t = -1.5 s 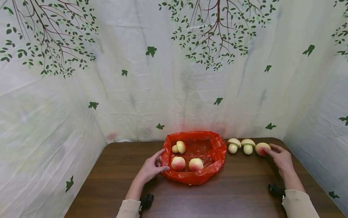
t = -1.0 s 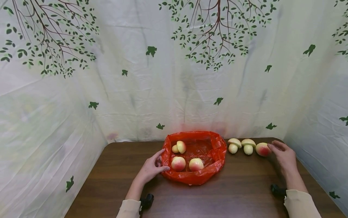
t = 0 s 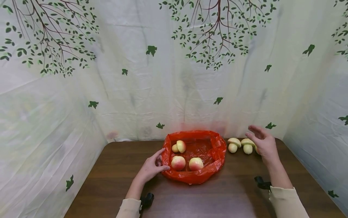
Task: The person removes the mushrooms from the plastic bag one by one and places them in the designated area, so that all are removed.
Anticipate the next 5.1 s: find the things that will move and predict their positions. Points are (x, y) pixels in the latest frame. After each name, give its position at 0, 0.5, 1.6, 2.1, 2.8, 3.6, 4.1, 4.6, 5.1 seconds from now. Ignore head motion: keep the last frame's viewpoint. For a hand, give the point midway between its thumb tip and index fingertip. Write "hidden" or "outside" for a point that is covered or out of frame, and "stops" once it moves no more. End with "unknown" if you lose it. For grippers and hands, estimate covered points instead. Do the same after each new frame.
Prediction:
yellow-red toy mushroom: (196, 164) (196, 164) (196, 164) (196, 164) (196, 164) (196, 164) (196, 163) (196, 161) (201, 156)
right hand: (243, 130) (221, 138) (200, 149) (194, 155) (192, 160) (192, 162) (192, 161) (193, 159) (198, 154)

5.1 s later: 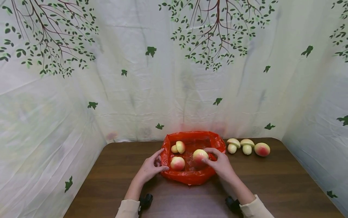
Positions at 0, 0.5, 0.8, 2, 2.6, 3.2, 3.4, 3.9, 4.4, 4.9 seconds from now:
yellow-red toy mushroom: (200, 157) (208, 150) (213, 148) (241, 145) (257, 147) (267, 155) (268, 157) (269, 160) stops
right hand: (198, 154) (205, 148) (211, 147) (239, 144) (256, 147) (265, 154) (267, 156) stops

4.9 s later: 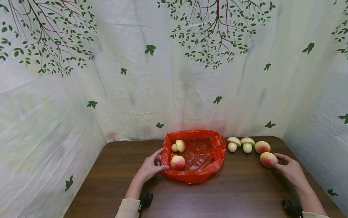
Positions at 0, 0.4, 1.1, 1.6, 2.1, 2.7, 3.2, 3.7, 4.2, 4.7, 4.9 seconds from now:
right hand: (268, 156) (270, 153) (269, 146) (257, 140) (241, 137) (219, 134) (202, 134) (191, 137) (182, 140) (178, 143) (178, 144)

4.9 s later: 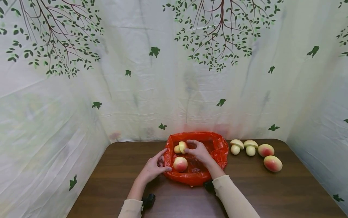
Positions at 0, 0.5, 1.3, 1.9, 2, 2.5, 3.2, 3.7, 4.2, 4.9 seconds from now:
yellow-red toy mushroom: (181, 148) (180, 149) (180, 148) (179, 148) (179, 148) (180, 146) (184, 141) (195, 137) (210, 135) (221, 135)
right hand: (180, 145) (179, 146) (177, 146) (176, 147) (176, 147) (177, 145) (183, 140) (195, 137) (209, 134) (221, 135)

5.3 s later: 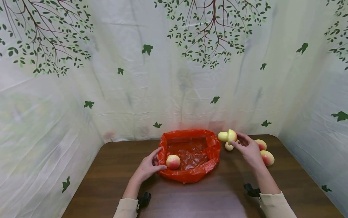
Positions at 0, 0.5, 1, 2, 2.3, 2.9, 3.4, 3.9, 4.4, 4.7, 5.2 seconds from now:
yellow-red toy mushroom: (228, 137) (240, 144) (245, 150) (248, 155) (249, 157) (249, 158) (249, 159) stops
right hand: (228, 136) (238, 144) (245, 150) (246, 156) (247, 156) (247, 157) (247, 157) (247, 154) (247, 149) (243, 144) (232, 137)

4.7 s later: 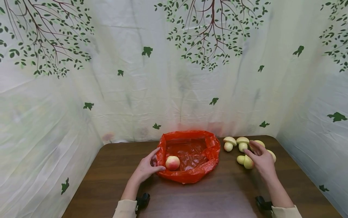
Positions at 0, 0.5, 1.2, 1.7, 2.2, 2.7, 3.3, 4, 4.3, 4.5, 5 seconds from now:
right hand: (242, 144) (231, 138) (219, 134) (209, 134) (196, 136) (183, 142) (174, 151) (170, 157) (169, 159) stops

